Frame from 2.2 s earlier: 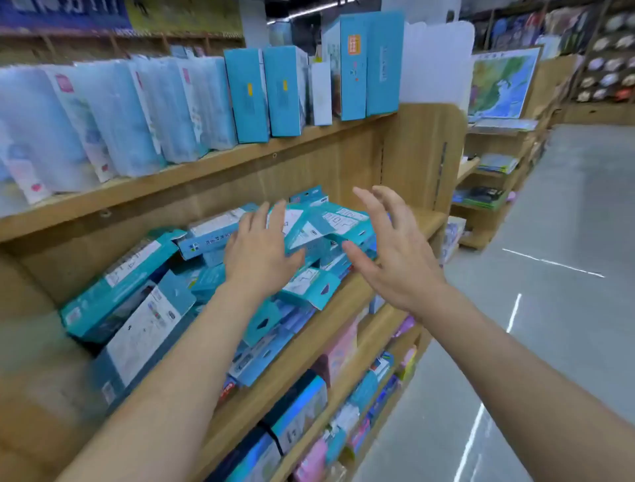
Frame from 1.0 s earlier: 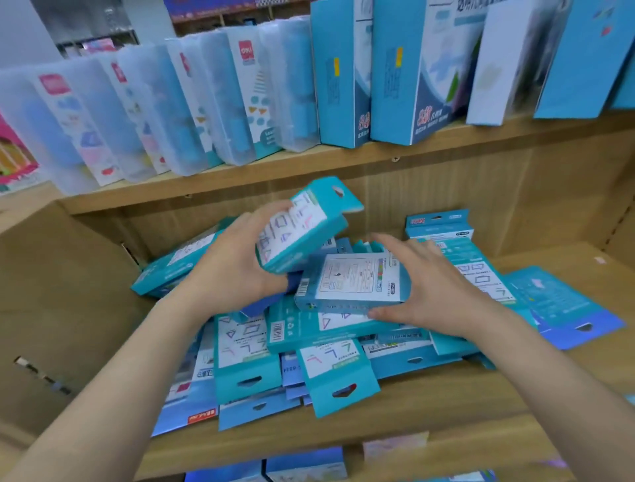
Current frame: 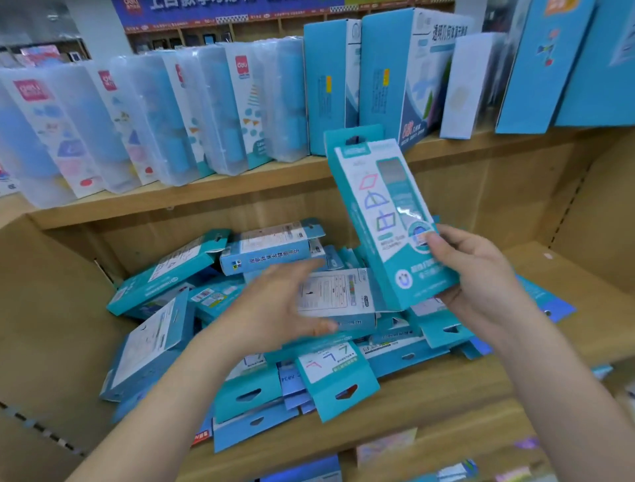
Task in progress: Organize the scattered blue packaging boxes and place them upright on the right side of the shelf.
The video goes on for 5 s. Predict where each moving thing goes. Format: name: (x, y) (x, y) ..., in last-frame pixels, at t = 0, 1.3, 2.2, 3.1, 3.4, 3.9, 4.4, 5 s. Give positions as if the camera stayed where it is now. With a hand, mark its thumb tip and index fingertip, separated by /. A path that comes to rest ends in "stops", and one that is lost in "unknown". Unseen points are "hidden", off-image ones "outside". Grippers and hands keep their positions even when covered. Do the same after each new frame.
tall teal box with geometric line drawings: (391, 219) (551, 261) outside (587, 233) (559, 214) (545, 203) (536, 205) (534, 208)
small light blue box with cube drawings: (335, 299) (391, 249) (564, 195) (557, 195) (557, 195) (557, 195) (520, 217) (515, 220)
left hand: (337, 324)/(328, 258) (371, 258)/(365, 248) (538, 218)/(518, 205) (631, 221)/(605, 195) (572, 198)/(559, 184) (544, 194)/(537, 179) (491, 228)/(484, 203) (497, 220)/(490, 200)
right hand: (420, 237)/(406, 230) (562, 260)/(515, 268) outside (577, 254)/(621, 202) (588, 248)/(617, 207) (570, 203)/(572, 164) (553, 196)/(554, 165) (562, 207)/(554, 169)

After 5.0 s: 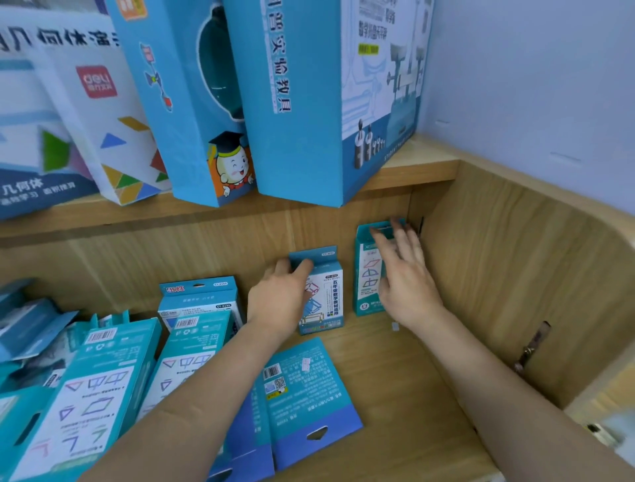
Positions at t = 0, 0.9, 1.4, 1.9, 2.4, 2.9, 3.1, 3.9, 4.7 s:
small light blue box with cube drawings: (319, 291) (319, 287) (319, 287) (319, 287) (319, 287) (319, 287) (319, 287) (317, 290) (334, 277)
deli box with purple tab and green disc: (309, 400) (302, 394) (373, 380) (367, 423) (339, 412) (313, 375) (306, 373) (310, 375) (297, 313)
left hand: (308, 286)/(306, 259) (234, 474)/(260, 442) (246, 479)/(260, 439) (352, 424)/(333, 348) (314, 419)/(305, 354) (228, 404)/(195, 373) (231, 391)/(205, 356) (301, 376)/(300, 334) (270, 307)/(279, 278)
right hand: (386, 276)/(376, 227) (319, 447)/(297, 405) (377, 332)/(378, 337) (350, 379)/(342, 369) (345, 436)/(334, 392) (314, 362)/(323, 335) (312, 369)/(318, 340) (292, 291)/(275, 285) (306, 303)/(288, 277)

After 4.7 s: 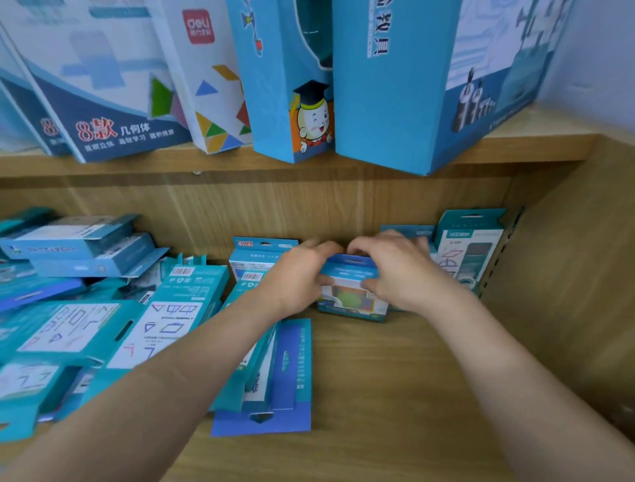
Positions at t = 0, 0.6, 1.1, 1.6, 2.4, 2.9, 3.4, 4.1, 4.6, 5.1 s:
small light blue box with cube drawings: (408, 238) (408, 238) (408, 238) (408, 238) (408, 238) (408, 238) (408, 238) (409, 269) (411, 268) (397, 261)
deli box with purple tab and green disc: (353, 288) (336, 291) (324, 277) (323, 271) (327, 269) (328, 269) (312, 269) stops
blue box with yellow and blue shapes: (262, 260) (262, 260) (262, 260) (257, 253) (260, 260) (264, 264) (263, 263) (246, 264) stops
left hand: (327, 277)/(341, 250) (282, 317)/(294, 291) (277, 314)/(288, 284) (238, 243)/(243, 216) (245, 253)/(243, 227) (256, 255)/(256, 226) (267, 259)/(248, 247) (386, 301)/(407, 242) (381, 295)/(405, 241) (254, 355)/(250, 328)
right hand: (365, 279)/(350, 250) (329, 279)/(331, 255) (315, 270)/(317, 245) (330, 268)/(324, 230) (340, 276)/(350, 243) (319, 284)/(353, 249) (313, 291)/(330, 248) (454, 272)/(453, 224) (456, 275)/(458, 218) (352, 324)/(352, 273)

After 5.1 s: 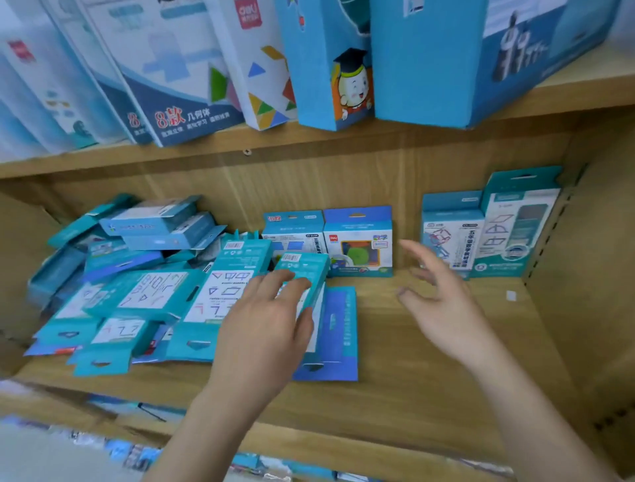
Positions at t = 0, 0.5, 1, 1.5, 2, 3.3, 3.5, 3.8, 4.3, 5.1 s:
tall teal box with geometric line drawings: (303, 283) (262, 313) (300, 252) (254, 314) (390, 329) (471, 307) (493, 256) (516, 243) (519, 233) (515, 238)
left hand: (306, 310)/(301, 289) (237, 391)/(244, 332) (216, 378)/(217, 324) (242, 304)/(255, 314) (282, 391)/(280, 343) (451, 310)/(438, 294) (476, 266)/(461, 259) (494, 249)/(476, 255) (452, 259)/(462, 214) (271, 321)/(252, 278)
right hand: (395, 288)/(395, 238) (284, 368)/(255, 329) (375, 204)/(360, 207) (355, 230)/(331, 243) (408, 314)/(434, 280) (503, 325)/(533, 287) (504, 330)/(541, 280) (519, 311)/(534, 261) (500, 244)/(506, 188) (400, 299)/(396, 254)

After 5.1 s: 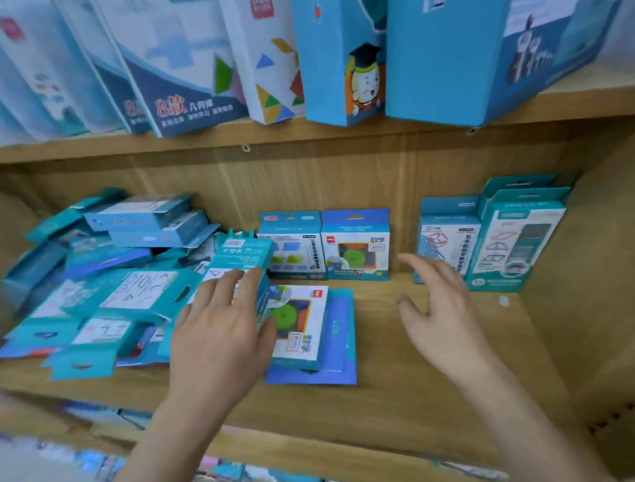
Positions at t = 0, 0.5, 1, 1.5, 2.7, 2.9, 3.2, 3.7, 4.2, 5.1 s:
tall teal box with geometric line drawings: (228, 273) (239, 289) (324, 298) (380, 304) (413, 360) (410, 362) (414, 360) (420, 357) stops
deli box with purple tab and green disc: (296, 322) (296, 322) (296, 322) (296, 322) (317, 369) (327, 365) (371, 357) (408, 366) (367, 240) (352, 257)
left hand: (269, 321)/(250, 276) (199, 318)/(218, 285) (252, 218)/(270, 243) (339, 237)/(341, 270) (309, 429)/(345, 365) (325, 413)/(348, 352) (406, 426)/(401, 338) (377, 354)/(373, 330) (342, 303)/(330, 273) (335, 258)/(333, 226)
right hand: (400, 300)/(396, 256) (257, 332)/(243, 263) (325, 297)/(319, 265) (341, 345)/(414, 236) (390, 333)/(410, 287) (398, 315)/(390, 311) (391, 380)/(395, 331) (453, 365)/(449, 304) (390, 249)/(396, 225) (379, 260)/(384, 245)

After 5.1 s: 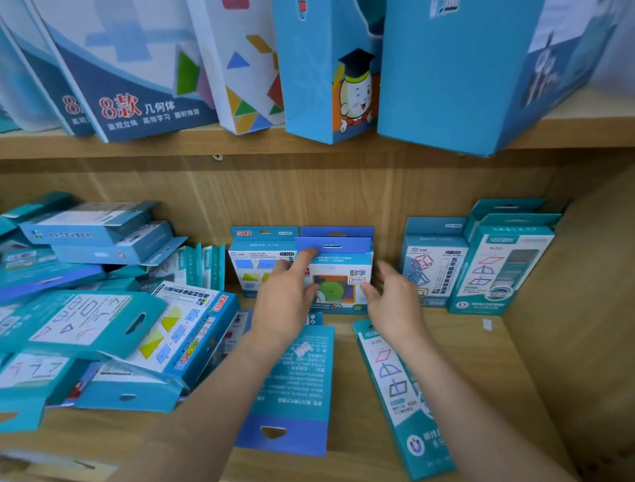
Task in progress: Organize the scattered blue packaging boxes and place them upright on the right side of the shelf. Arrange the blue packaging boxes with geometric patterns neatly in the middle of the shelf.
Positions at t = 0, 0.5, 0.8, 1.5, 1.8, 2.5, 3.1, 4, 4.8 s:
tall teal box with geometric line drawings: (402, 396) (402, 396) (402, 396) (419, 398) (432, 361) (507, 277) (517, 262) (509, 276) (509, 276)
deli box with purple tab and green disc: (291, 388) (291, 388) (291, 388) (291, 388) (291, 388) (291, 388) (291, 388) (295, 398) (283, 426)
left hand: (316, 279)/(315, 245) (312, 282)/(319, 252) (306, 302)/(317, 254) (411, 416)/(391, 398) (410, 373)/(413, 360) (475, 303)/(462, 268) (464, 282)/(462, 277) (318, 481)/(309, 374) (249, 409)/(267, 368)
right hand: (363, 282)/(368, 265) (367, 281)/(367, 274) (371, 301)/(390, 280) (402, 421)/(429, 358) (420, 419)/(460, 344) (512, 337)/(539, 288) (498, 283)/(516, 237) (392, 349)/(383, 289) (351, 344)/(329, 348)

